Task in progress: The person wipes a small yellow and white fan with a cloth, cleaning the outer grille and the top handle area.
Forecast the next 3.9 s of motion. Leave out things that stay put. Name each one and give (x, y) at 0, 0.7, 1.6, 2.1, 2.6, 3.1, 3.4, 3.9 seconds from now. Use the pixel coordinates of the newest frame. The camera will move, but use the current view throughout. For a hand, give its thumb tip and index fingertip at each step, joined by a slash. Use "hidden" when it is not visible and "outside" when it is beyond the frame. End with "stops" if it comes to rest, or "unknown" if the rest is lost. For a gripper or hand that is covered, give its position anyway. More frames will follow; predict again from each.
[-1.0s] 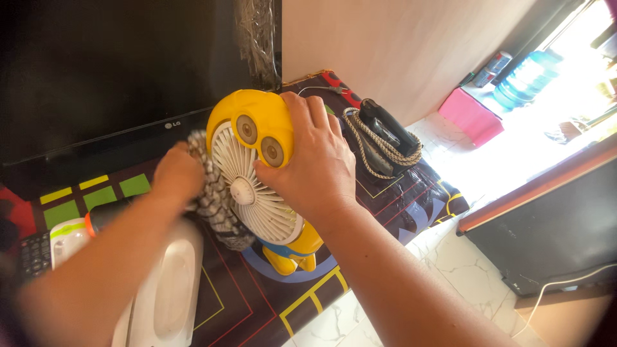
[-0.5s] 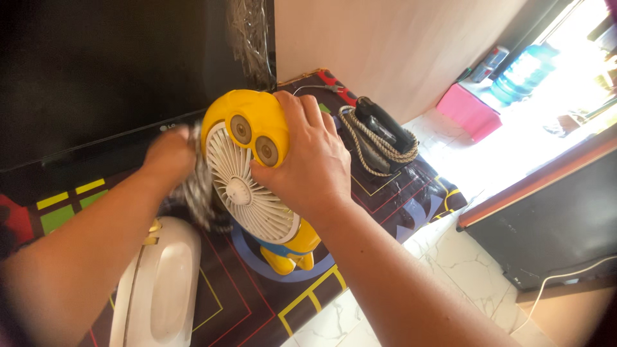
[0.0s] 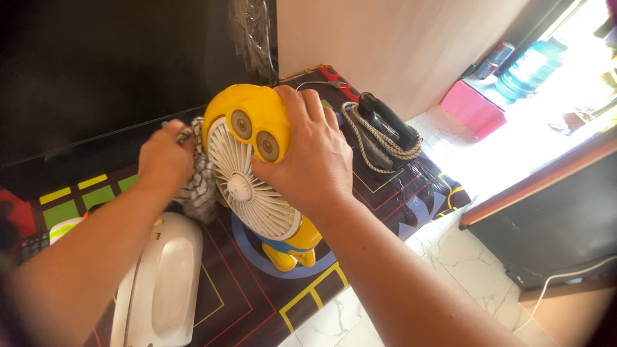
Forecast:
black and white checkered cloth: (198, 178) (236, 168) (246, 206) (221, 153) (246, 142) (233, 159) (341, 182) (299, 195)
yellow and white minion fan: (258, 179) (266, 188) (273, 190) (268, 187) (269, 191) (275, 178) (275, 160) (273, 171)
left hand: (190, 121)/(182, 111) (217, 134)/(221, 110) (239, 156)/(243, 121) (223, 103)/(260, 97) (238, 112)/(267, 103) (232, 89)/(249, 76) (312, 169)/(335, 162) (282, 178)/(319, 153)
right hand: (258, 160)/(279, 91) (260, 161)/(281, 89) (264, 164)/(281, 89) (256, 162)/(278, 93) (257, 164)/(280, 94) (258, 184)/(313, 103) (299, 195)/(343, 135) (300, 204)/(332, 139)

